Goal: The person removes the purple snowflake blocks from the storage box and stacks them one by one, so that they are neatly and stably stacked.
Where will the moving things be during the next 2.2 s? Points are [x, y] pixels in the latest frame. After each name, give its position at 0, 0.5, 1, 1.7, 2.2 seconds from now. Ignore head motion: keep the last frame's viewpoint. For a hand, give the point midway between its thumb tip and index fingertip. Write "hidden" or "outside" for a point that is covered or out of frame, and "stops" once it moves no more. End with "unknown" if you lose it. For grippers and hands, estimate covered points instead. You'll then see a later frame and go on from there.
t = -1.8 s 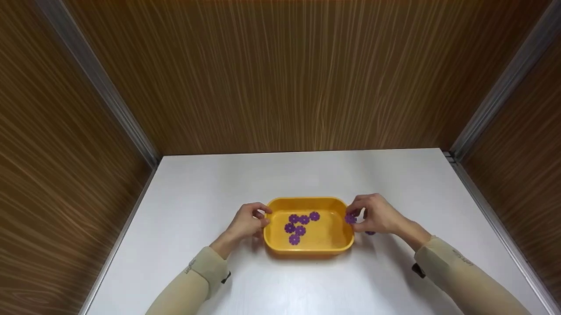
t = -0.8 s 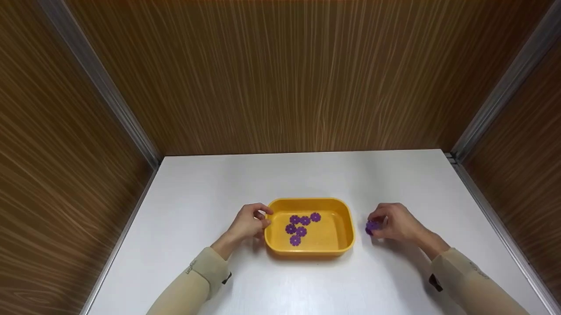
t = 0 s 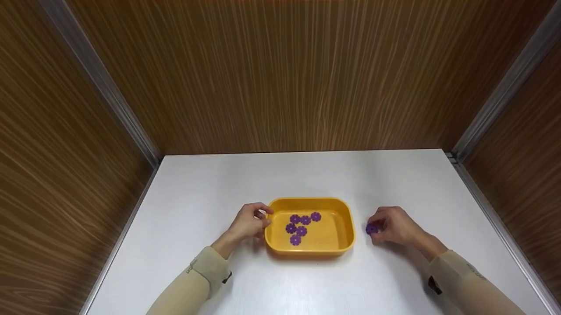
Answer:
right hand: [374, 230] [375, 230] [374, 230] [356, 216] [339, 215]

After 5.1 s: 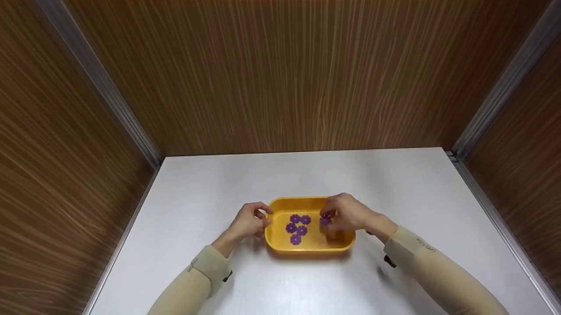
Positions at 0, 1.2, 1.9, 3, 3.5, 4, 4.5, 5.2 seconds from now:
purple snowflake block: hidden [345, 217] [357, 218] [371, 226] stops

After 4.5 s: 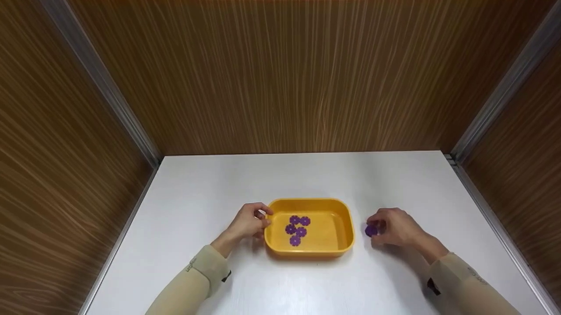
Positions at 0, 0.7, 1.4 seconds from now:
right hand: [374, 228] [347, 215] [326, 215]

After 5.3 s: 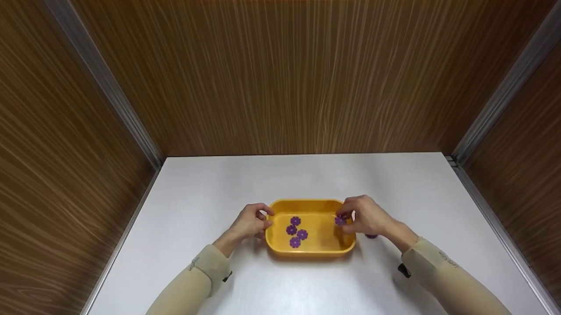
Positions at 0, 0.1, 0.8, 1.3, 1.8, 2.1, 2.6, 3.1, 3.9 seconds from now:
purple snowflake block: [340, 220] [344, 219] [360, 222] [372, 227] [373, 229] [373, 229] [372, 230] [371, 232] hidden
right hand: [342, 220] [345, 219] [363, 222] [373, 227] [375, 231] [375, 231] [374, 232] [370, 221] [331, 218]

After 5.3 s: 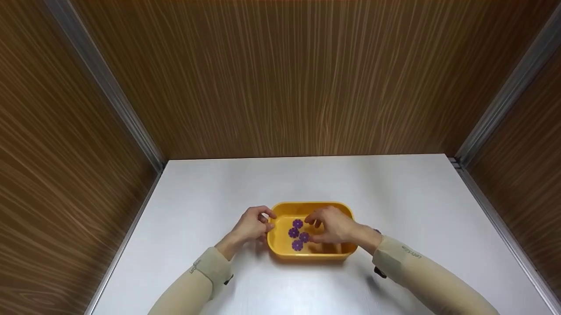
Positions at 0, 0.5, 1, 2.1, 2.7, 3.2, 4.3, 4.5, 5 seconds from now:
purple snowflake block: [304, 237] [304, 237] [304, 237] [312, 236] [324, 229] [337, 224] [363, 223] [366, 223] [375, 231]

